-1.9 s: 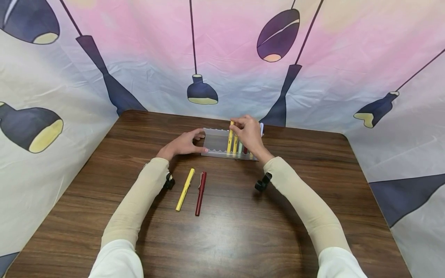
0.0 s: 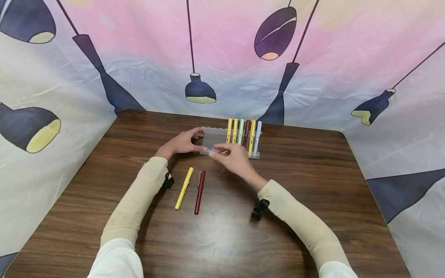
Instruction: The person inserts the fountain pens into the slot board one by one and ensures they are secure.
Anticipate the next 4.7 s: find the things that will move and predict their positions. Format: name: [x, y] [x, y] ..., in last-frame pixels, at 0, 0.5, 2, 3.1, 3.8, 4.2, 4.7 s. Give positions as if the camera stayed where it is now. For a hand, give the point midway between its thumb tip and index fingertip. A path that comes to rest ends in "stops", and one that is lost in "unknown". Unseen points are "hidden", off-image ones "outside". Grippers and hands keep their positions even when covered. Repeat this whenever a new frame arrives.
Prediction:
dark red fountain pen: [200, 192] [200, 192] [200, 193] [204, 193] [204, 192] [205, 190] [209, 179]
right hand: [205, 150] [195, 167] [191, 175] [195, 175] [194, 173] [196, 169] [201, 157]

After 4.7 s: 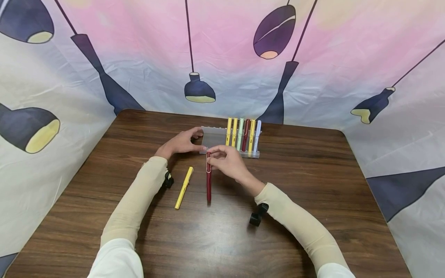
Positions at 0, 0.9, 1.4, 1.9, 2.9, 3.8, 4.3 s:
dark red fountain pen: [209, 178] [215, 152] [221, 138] [223, 130] [223, 134] stops
right hand: [201, 157] [209, 133] [215, 120] [218, 114] [217, 120] stops

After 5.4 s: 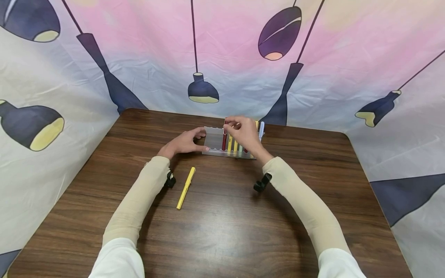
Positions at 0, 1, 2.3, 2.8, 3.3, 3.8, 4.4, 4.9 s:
yellow fountain pen: [186, 188] [186, 188] [186, 188] [185, 188] [184, 188] [195, 189] [203, 185] [204, 184]
right hand: [218, 123] [195, 158] [184, 171] [182, 173] [181, 174] [182, 173] [185, 172] [186, 171]

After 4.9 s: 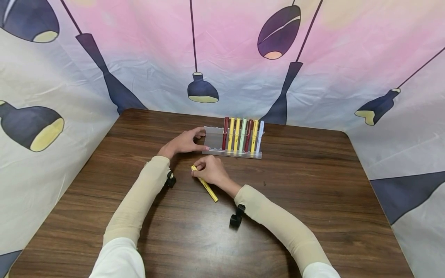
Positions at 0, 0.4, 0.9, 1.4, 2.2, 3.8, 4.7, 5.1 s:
yellow fountain pen: [204, 184] [206, 181] [210, 166] [213, 152] [220, 131] stops
right hand: [186, 171] [189, 165] [195, 149] [202, 135] [215, 116] [214, 121] stops

